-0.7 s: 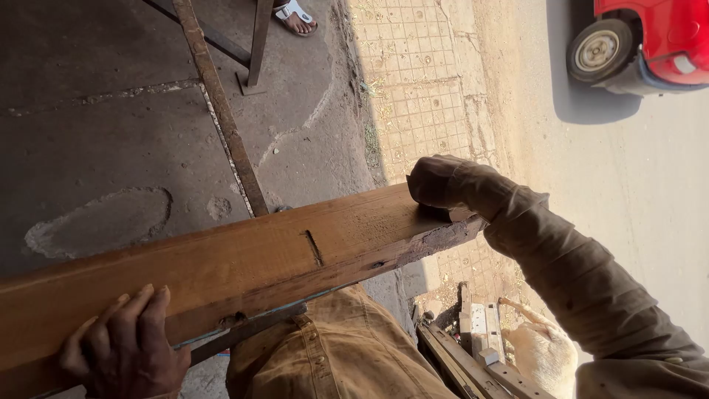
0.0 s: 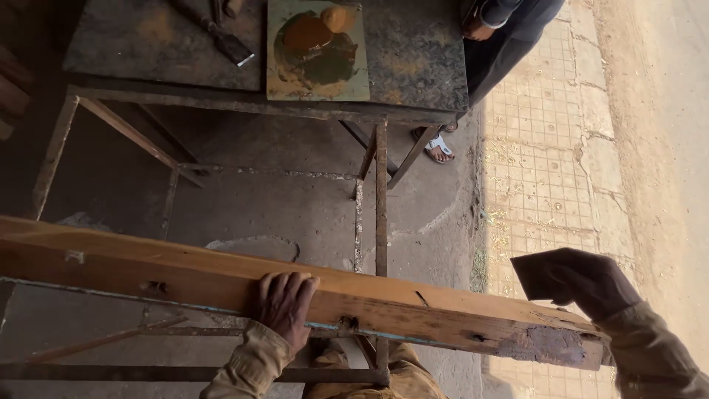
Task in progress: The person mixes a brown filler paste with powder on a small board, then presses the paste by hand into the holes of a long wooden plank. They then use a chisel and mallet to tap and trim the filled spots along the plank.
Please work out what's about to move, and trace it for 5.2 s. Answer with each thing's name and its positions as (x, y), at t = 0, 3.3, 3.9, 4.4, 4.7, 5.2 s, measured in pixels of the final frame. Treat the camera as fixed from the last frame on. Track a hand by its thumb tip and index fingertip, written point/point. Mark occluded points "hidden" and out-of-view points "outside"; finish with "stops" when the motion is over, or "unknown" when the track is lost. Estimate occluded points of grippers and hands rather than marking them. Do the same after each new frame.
long wooden plank: (255, 288) (95, 219) (80, 207) stops
flat metal scraper blade: (539, 276) hidden (426, 227) (451, 241) (407, 169) (376, 87)
small green mixing board: (317, 50) (317, 50) (317, 50) (333, 46) (313, 51) (310, 67)
left hand: (298, 318)/(315, 276) (330, 260)/(338, 241) (300, 119)/(291, 117) (309, 100)/(298, 115) (286, 111)/(288, 125) (279, 133)/(284, 145)
right hand: (551, 268)/(539, 264) (460, 185)/(456, 183) (452, 224)/(451, 214) (476, 230)/(467, 228) (422, 154)/(421, 159) (379, 78)/(381, 81)

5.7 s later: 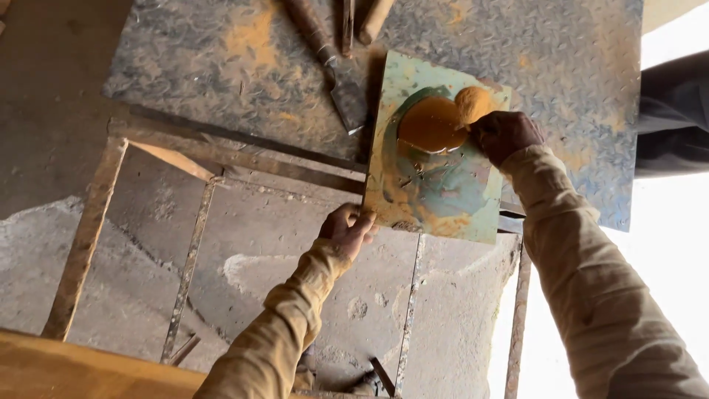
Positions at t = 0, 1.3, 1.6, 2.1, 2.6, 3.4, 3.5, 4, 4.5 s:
flat metal scraper blade: (474, 130) (464, 137) (456, 141) (449, 147) (470, 148) (443, 209) (471, 202) (436, 152) (440, 170)
small green mixing board: (439, 147) (437, 154) (438, 155) (442, 155) (444, 155) (443, 153) (441, 162) stops
right hand: (474, 129)/(473, 129) (461, 137)/(452, 126) (454, 142)/(447, 130) (449, 146)/(440, 135) (470, 149)/(458, 134) (456, 214)/(430, 203) (469, 200)/(448, 190) (445, 152)/(426, 151) (448, 165)/(428, 165)

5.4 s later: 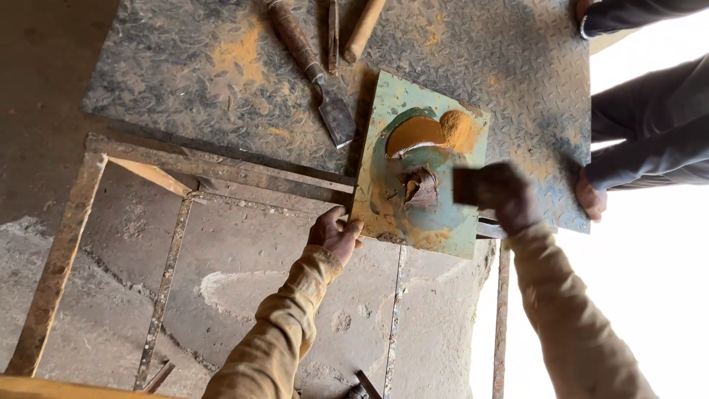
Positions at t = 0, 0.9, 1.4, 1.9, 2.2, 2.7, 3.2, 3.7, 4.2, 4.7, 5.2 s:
flat metal scraper blade: (471, 186) (471, 125) (476, 145) (456, 165) (443, 176) (439, 171) (425, 175) (436, 180) (426, 188) (432, 181) (434, 176)
right hand: (482, 185)/(478, 177) (484, 120)/(481, 120) (491, 143)/(485, 142) (464, 163)/(464, 156) (450, 179)/(442, 172) (452, 172)/(433, 169) (444, 177)/(416, 172) (446, 181)/(436, 176) (444, 192)/(425, 190) (449, 178)/(425, 176) (451, 174)/(431, 175)

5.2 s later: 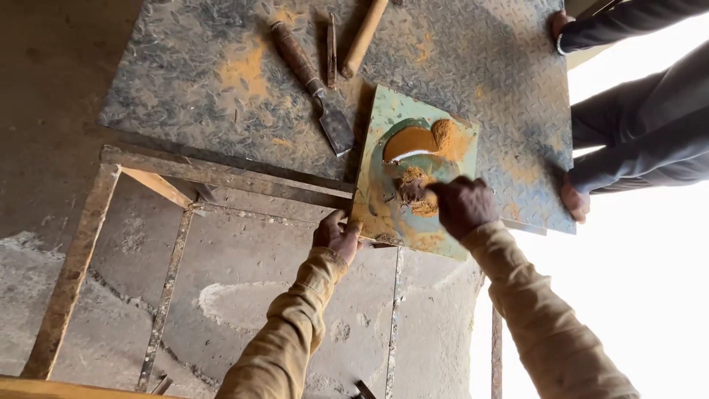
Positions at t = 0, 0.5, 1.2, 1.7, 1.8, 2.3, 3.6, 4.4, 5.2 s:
flat metal scraper blade: (427, 191) (424, 203) (429, 193) (460, 228) (457, 232) (434, 205) (406, 188) (413, 207) (422, 161)
left hand: (358, 222)/(343, 213) (361, 223)/(352, 215) (366, 221)/(349, 214) (366, 221)/(346, 214) (366, 221)/(347, 214) (369, 223)/(348, 215) (366, 218)/(349, 209) (367, 216)/(346, 208) (368, 213)/(358, 213)
right hand: (442, 188)/(424, 190) (432, 200)/(419, 199) (436, 195)/(429, 190) (464, 222)/(460, 219) (458, 225)/(456, 225) (443, 195)/(444, 194) (420, 189)/(403, 186) (424, 210)/(405, 208) (425, 170)/(418, 166)

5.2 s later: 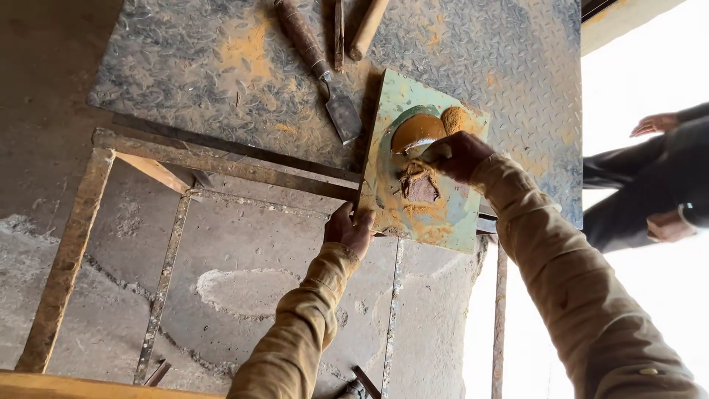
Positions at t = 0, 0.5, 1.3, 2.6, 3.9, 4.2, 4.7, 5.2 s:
flat metal scraper blade: (430, 155) (422, 181) (419, 188) (441, 177) (434, 189) (429, 195) (433, 182) (424, 155)
left hand: (372, 209)/(360, 207) (373, 209)/(355, 205) (368, 206)/(346, 197) (372, 208)/(350, 203) (374, 208)/(358, 204) (375, 207)/(355, 202) (371, 210)/(354, 204) (373, 208)/(359, 207)
right hand: (434, 165)/(426, 160) (427, 185)/(418, 185) (430, 194)/(411, 184) (445, 177)/(431, 175) (442, 187)/(433, 181) (433, 193)/(425, 187) (434, 186)/(421, 180) (433, 153)/(427, 151)

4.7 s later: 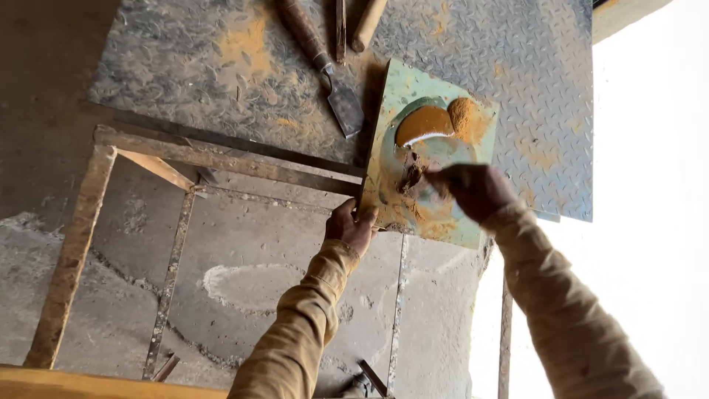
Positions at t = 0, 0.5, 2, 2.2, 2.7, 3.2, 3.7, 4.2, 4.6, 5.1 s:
flat metal scraper blade: (438, 178) (428, 151) (455, 163) (449, 157) (430, 199) (465, 170) (456, 185) (443, 186) (432, 186) (426, 190)
right hand: (439, 182)/(425, 176) (437, 148)/(431, 146) (454, 164)/(442, 156) (457, 163)/(444, 153) (440, 206)/(429, 198) (472, 167)/(469, 164) (458, 182)/(450, 175) (451, 184)/(444, 175) (441, 187)/(433, 175) (435, 184)/(428, 178)

